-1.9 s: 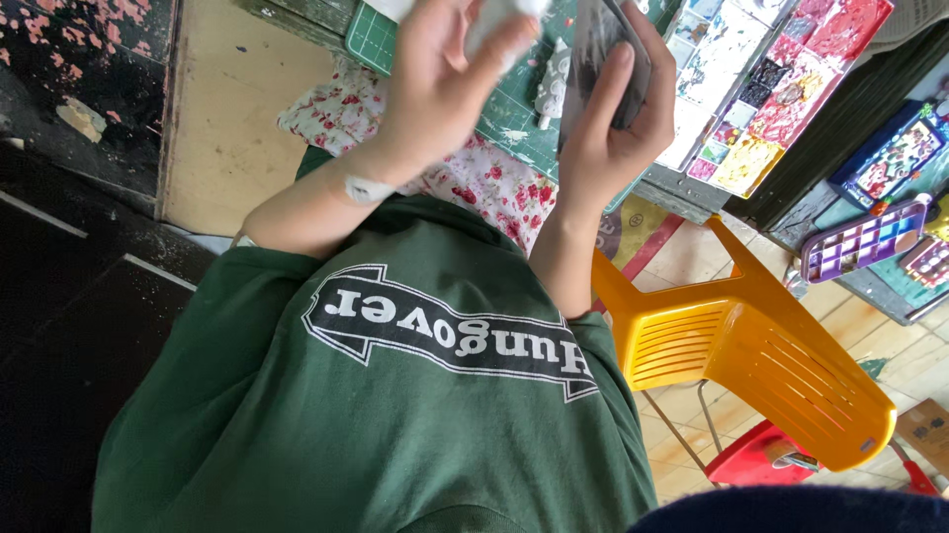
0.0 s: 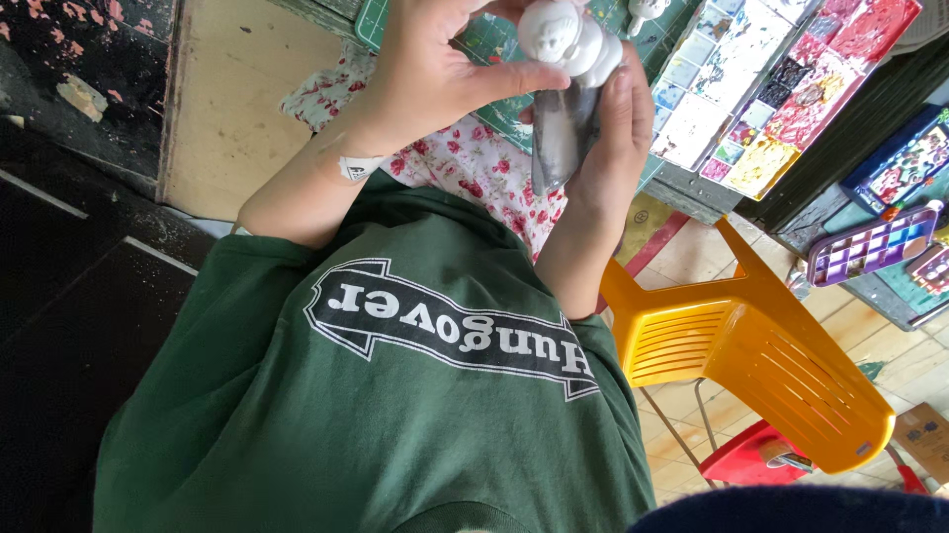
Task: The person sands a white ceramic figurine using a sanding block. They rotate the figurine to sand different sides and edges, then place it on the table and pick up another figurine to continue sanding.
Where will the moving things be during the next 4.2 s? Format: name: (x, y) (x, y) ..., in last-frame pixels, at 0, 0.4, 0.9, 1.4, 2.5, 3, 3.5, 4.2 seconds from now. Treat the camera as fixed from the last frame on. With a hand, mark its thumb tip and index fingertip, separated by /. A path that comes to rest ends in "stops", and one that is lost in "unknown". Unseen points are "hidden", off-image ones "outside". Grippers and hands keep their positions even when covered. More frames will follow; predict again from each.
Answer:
white rounded ceramic figurine: (569, 41) (571, 36) (565, 27) (547, 24) (554, 40) (547, 41) (551, 8) (548, 26)
gray folded sanding pad: (564, 130) (551, 131) (571, 104) (606, 83) (610, 96) (572, 129) (632, 109) (561, 107)
left hand: (556, 82)/(551, 13) (548, 39)/outside (559, 65)/(537, 6) (513, 39)/(526, 12) (539, 53)/(546, 32) (543, 54)/(548, 11) (534, 44)/outside (534, 66)/(537, 3)
right hand: (627, 78)/(587, 44) (603, 84)/(585, 43) (560, 73)/(578, 48) (599, 80)/(654, 38) (595, 94)/(624, 60) (560, 101)/(566, 88) (638, 105)/(661, 72) (565, 85)/(597, 19)

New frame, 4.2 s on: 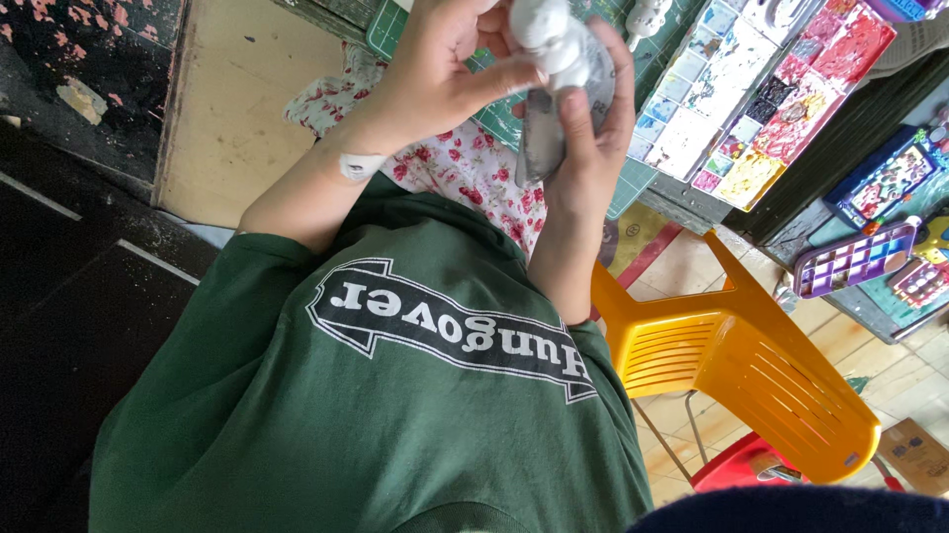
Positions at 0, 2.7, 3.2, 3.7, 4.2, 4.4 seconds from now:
gray folded sanding pad: (560, 118) (609, 107) (616, 109) (661, 119) (657, 126) (630, 117)
right hand: (565, 97)/(595, 37) (609, 108)/(632, 78) (614, 112)/(639, 81) (680, 122)/(719, 96) (674, 125)/(709, 97) (640, 121)/(676, 89)

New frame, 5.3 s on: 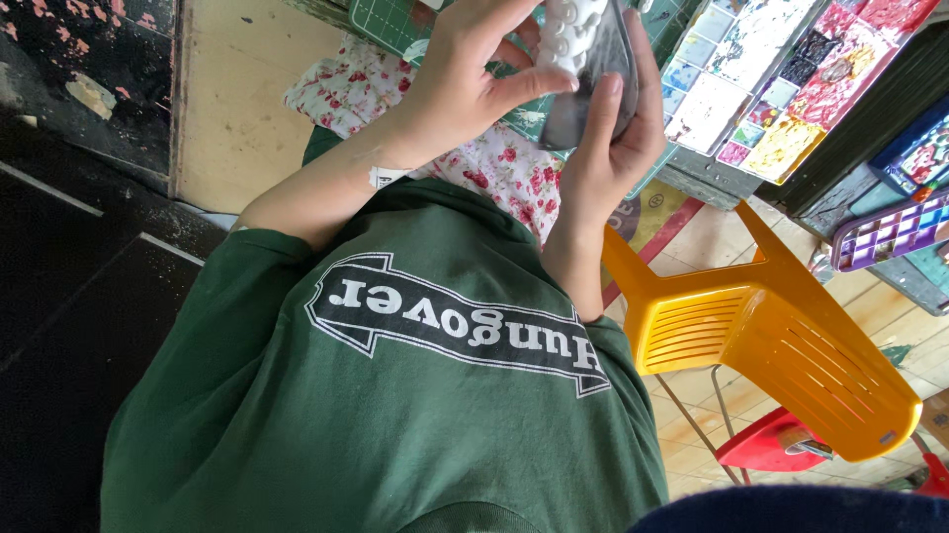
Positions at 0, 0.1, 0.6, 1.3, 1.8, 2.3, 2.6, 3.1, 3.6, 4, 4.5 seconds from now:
white bumpy ceramic figurine: (569, 30) (570, 29) (567, 41) (581, 43) (553, 32) (509, 13) (546, 40) (570, 43) (572, 48) (553, 27) (559, 65)
gray folded sanding pad: (596, 81) (588, 88) (582, 90) (574, 94) (551, 89) (590, 79) (591, 82) (603, 77) (638, 86) (613, 83) (624, 94)
left hand: (575, 80)/outside (565, 79)/outside (559, 56)/(558, 3) (576, 68)/(576, 12) (555, 34)/(556, 15) outside (517, 14)/(528, 18) (552, 27)/(565, 42) (549, 37)/(570, 28) (542, 49)/outside (563, 107)/(558, 27)
right hand: (612, 78)/(631, 35) (614, 79)/(634, 27) (608, 73)/(631, 24) (611, 74)/(613, 27) (593, 83)/(609, 31) (613, 95)/(641, 43) (601, 93)/(623, 52) (608, 86)/(622, 46) (639, 83)/(645, 66) (614, 96)/(639, 65) (611, 86)/(619, 79)

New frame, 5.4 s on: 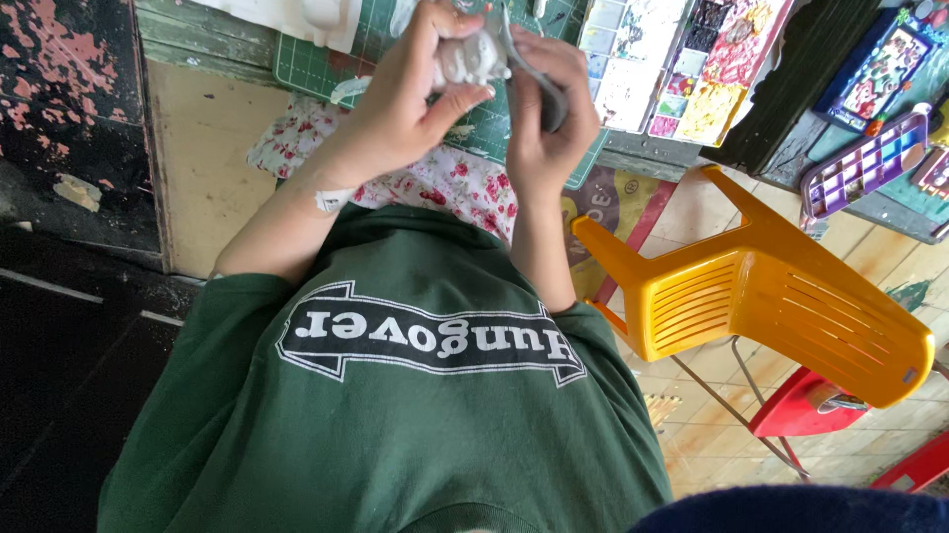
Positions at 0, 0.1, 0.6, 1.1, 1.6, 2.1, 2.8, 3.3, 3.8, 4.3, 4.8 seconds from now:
white bumpy ceramic figurine: (472, 59) (450, 30) (439, 32) (473, 49) (480, 25) (525, 35) (489, 55) (485, 39) (489, 49) (489, 23) (470, 73)
gray folded sanding pad: (534, 77) (521, 99) (554, 71) (529, 94) (529, 102) (556, 82) (548, 82) (531, 102) (544, 103) (561, 113) (599, 81)
left hand: (484, 89)/(458, 28) (462, 61)/(435, 6) (411, 7)/(458, 22) (440, 46)/(479, 4) (480, 54)/(480, 0) (480, 112)/(506, 86) (471, 88)/(482, 25) (473, 73)/(479, 24) (466, 57)/(471, 44) (482, 42)/(472, 6) (493, 85)/(461, 50)
right hand: (519, 71)/(523, 63) (506, 80)/(508, 73) (554, 66)/(571, 39) (517, 90)/(538, 72) (525, 99)/(545, 85) (584, 84)/(587, 38) (560, 75)/(568, 48) (539, 83)/(538, 65) (540, 89)/(535, 80) (570, 87)/(568, 75) (625, 72)/(633, 51)

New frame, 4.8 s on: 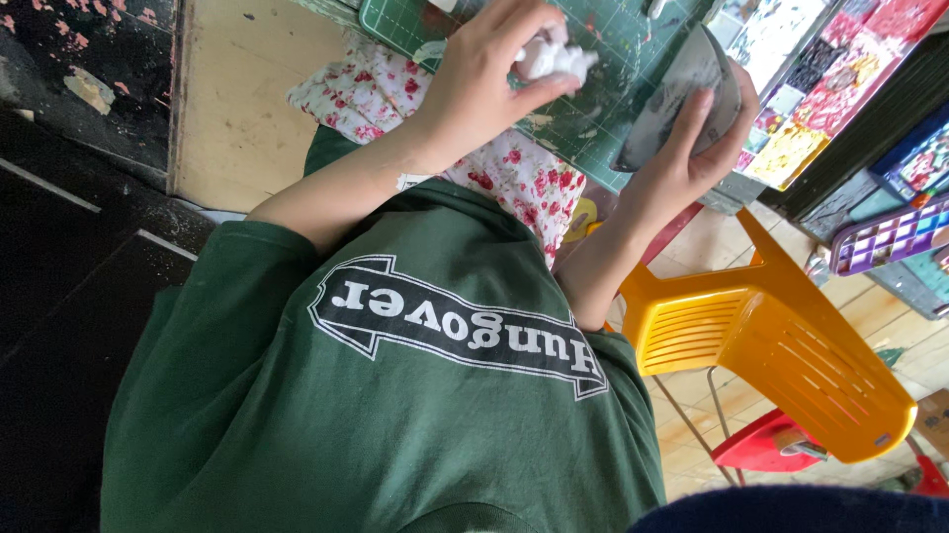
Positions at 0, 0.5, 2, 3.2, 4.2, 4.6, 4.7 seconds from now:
white bumpy ceramic figurine: (552, 61) (562, 70) (560, 91) (549, 92) (540, 92) stops
gray folded sanding pad: (679, 98) (647, 108) (631, 143) (636, 134) (621, 142) (618, 139) (625, 132)
left hand: (570, 78)/(551, 35) (562, 98)/(558, 32) (560, 113)/(598, 68) (558, 117)/(587, 72) (546, 115)/(579, 71) stops
right hand: (711, 95)/(723, 74) (661, 110)/(683, 81) (630, 141)/(627, 128) (656, 122)/(651, 110) (632, 136)/(628, 131) (627, 132)/(621, 119) (628, 130)/(621, 116)

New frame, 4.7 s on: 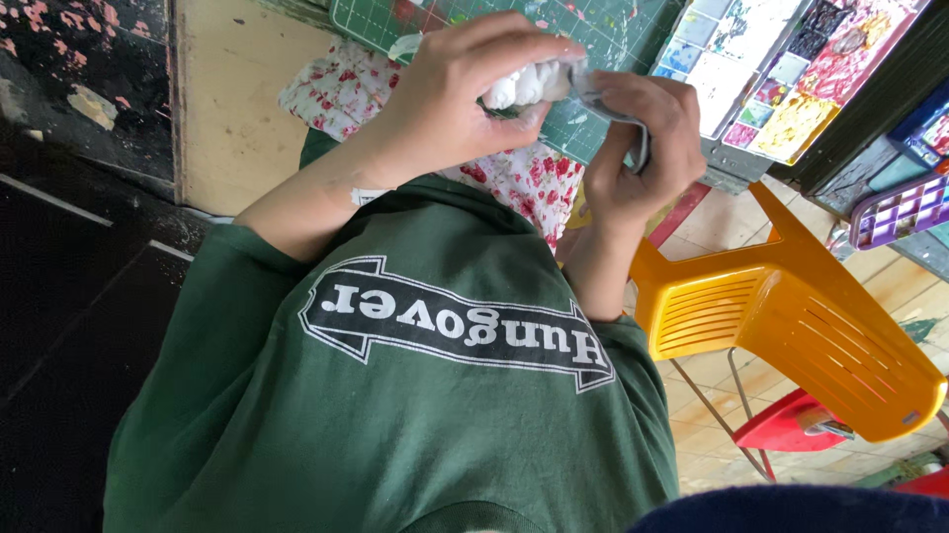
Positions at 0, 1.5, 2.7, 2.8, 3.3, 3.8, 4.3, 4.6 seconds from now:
white bumpy ceramic figurine: (528, 84) (512, 95) (546, 56) (551, 58) (560, 51) (569, 45) (563, 37) (567, 35)
gray folded sanding pad: (617, 116) (620, 122) (637, 113) (624, 107) (610, 128) (613, 106) (596, 92) (603, 88)
left hand: (531, 102)/(563, 55) (525, 115)/(553, 74) (539, 74)/(562, 24) (532, 70)/(564, 26) (544, 72)/(567, 37) (561, 65)/(567, 24) (563, 55)/(565, 12) (565, 56)/(565, 9)
right hand: (620, 113)/(610, 99) (612, 104)/(608, 105) (623, 104)/(658, 79) (602, 102)/(636, 78) (599, 92)/(603, 83) (606, 79)/(609, 60) (599, 78)/(597, 47) (599, 76)/(599, 46)

